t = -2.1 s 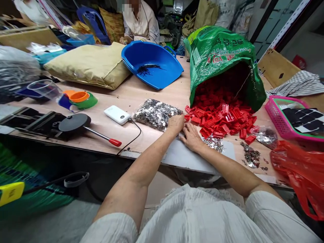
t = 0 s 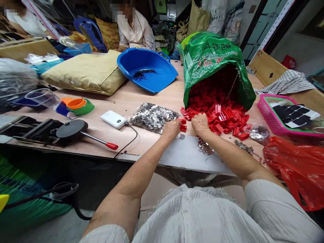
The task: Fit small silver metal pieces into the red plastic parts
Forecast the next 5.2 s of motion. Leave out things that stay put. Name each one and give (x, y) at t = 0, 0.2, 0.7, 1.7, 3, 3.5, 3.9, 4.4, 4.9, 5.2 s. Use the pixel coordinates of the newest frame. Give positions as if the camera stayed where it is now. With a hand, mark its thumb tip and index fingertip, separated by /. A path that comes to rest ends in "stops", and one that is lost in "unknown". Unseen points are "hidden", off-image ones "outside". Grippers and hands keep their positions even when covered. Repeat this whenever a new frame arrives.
heap of red plastic parts: (217, 119) (216, 118) (213, 120) (213, 119) (212, 120) (212, 120) (212, 121) (210, 120) (211, 118) (204, 119)
left hand: (179, 126)/(181, 125) (177, 126)/(178, 126) (196, 131)/(201, 124) (199, 127)/(203, 127) (185, 129)/(189, 128) (184, 133)/(187, 129) (190, 105)/(183, 94) (185, 99)/(182, 99) (177, 96)/(174, 96) (173, 98)/(171, 97)
right hand: (193, 120)/(191, 124) (191, 118)/(190, 124) (230, 137)/(229, 139) (218, 135)/(212, 124) (216, 126)/(213, 121) (202, 127)/(200, 118) (212, 135)/(209, 129) (214, 133)/(211, 132) (195, 122)/(193, 117) (216, 120)/(228, 106)

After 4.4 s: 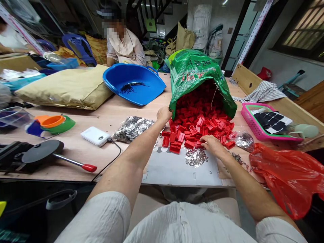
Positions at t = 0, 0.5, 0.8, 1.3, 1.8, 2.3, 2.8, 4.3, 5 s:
green woven sack: (199, 74) (198, 76) (196, 78) (192, 80) stops
large clear bag of metal pieces: (133, 129) (133, 129) (133, 129) (133, 129) (133, 129) (133, 129) (131, 133) (127, 130) (139, 133)
heap of red plastic parts: (197, 131) (197, 129) (192, 130) (189, 129) (184, 131) (181, 132) (180, 132) (184, 130) (184, 130)
left hand: (173, 111)/(170, 111) (165, 109)/(162, 108) (161, 110)/(159, 109) (151, 110)/(150, 108) (157, 112)/(154, 111) (145, 132)/(149, 122) (150, 133)/(155, 134) (140, 139)/(140, 138) (143, 145)/(137, 148)
right hand: (202, 144)/(200, 142) (182, 134)/(180, 129) (203, 131)/(213, 117) (198, 132)/(207, 117) (188, 126)/(194, 114) (176, 127)/(179, 113) (178, 129)/(180, 116) (148, 122)/(147, 123) (141, 121)/(140, 122)

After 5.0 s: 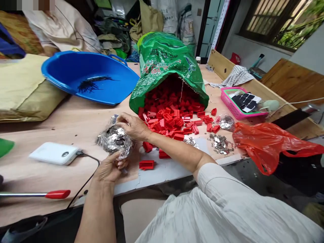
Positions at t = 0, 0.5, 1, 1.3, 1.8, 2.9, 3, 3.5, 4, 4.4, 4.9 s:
large clear bag of metal pieces: (115, 138) (146, 132) (233, 137) (252, 144) (245, 133) (233, 124) (233, 125) (229, 124) (231, 124) (240, 124) (233, 121)
small clear bag of metal pieces: (226, 123) (226, 123) (226, 123) (226, 123) hidden hidden hidden hidden hidden (218, 116) (211, 118)
left hand: (125, 151)/(118, 156) (155, 152)/(148, 146) (230, 154)/(220, 147) (247, 156)/(238, 148) (235, 141)/(231, 136) (237, 135)/(231, 132) (236, 135)/(230, 133) (238, 132)/(229, 132) (225, 131)/(224, 126) (214, 117)/(214, 110) (205, 120)/(204, 120)
right hand: (115, 124)/(114, 125) (159, 123)/(161, 126) (258, 143)/(257, 143) (274, 151)/(272, 153) (258, 138)/(257, 139) (255, 125)/(254, 126) (256, 125)/(255, 126) (244, 124)/(245, 123) (248, 122)/(247, 124) (256, 123)/(254, 125) (243, 119)/(240, 121)

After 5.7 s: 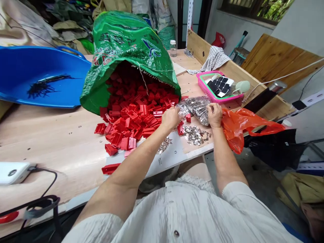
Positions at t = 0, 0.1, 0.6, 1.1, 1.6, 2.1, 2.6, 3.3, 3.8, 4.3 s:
heap of red plastic parts: (131, 124) (131, 124) (131, 124) (131, 124) (131, 124) (131, 124) (131, 124) (138, 126) (134, 128) (134, 130)
left hand: (183, 116)/(179, 112) (182, 119)/(180, 113) (181, 136)/(182, 130) (170, 136)/(174, 131) (172, 148)/(177, 147) (181, 148)/(181, 145) (174, 148)/(178, 147) (139, 164)/(135, 152) (120, 166)/(126, 154) (90, 150)/(92, 144)
right hand: (208, 105)/(208, 107) (210, 109)/(211, 107) (199, 137)/(198, 129) (191, 140)/(189, 135) (192, 140)/(188, 138) (189, 142)/(187, 141) (185, 139)/(182, 138) (169, 130)/(168, 122) (164, 124)/(157, 120) (100, 141)/(92, 137)

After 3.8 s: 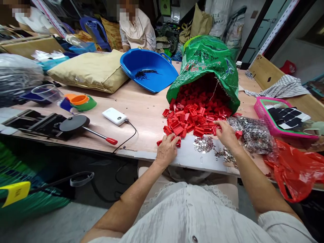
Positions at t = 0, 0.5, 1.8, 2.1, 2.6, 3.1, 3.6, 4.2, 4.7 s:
heap of red plastic parts: (190, 122) (186, 122) (165, 131) (166, 125) (166, 123) (166, 124) (169, 123) stops
left hand: (174, 145)/(180, 138) (160, 123)/(161, 120) (150, 115)/(152, 114) (144, 117)/(146, 114) (174, 150)/(177, 143) (176, 147)/(176, 139) (188, 142)/(189, 132) (193, 129)/(197, 127) (200, 130)/(201, 125)
right hand: (217, 128)/(212, 123) (171, 120)/(167, 116) (163, 114)/(165, 109) (200, 98)/(204, 99) (208, 99)/(214, 106) (187, 103)/(194, 102) (211, 121)/(211, 121) (218, 134)/(218, 120) (214, 134)/(211, 118)

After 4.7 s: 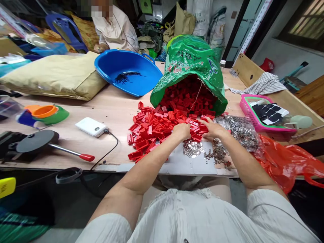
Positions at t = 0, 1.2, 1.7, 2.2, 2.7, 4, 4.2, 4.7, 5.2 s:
red plastic part: (227, 134) (227, 134) (227, 134) (227, 134) (227, 133) hidden hidden (187, 107) hidden
small yellow-handled tool: hidden hidden hidden hidden hidden hidden hidden (163, 185) (172, 179)
left hand: (188, 134)/(190, 128) (150, 127)/(147, 119) (191, 148)/(192, 137) (196, 135)/(197, 133) (198, 137)/(197, 137) (147, 130)/(147, 126) (143, 147)/(145, 145) (165, 176)/(164, 169) (167, 164)/(172, 154)
right hand: (204, 136)/(199, 120) (205, 133)/(200, 125) (186, 121)/(182, 111) unknown

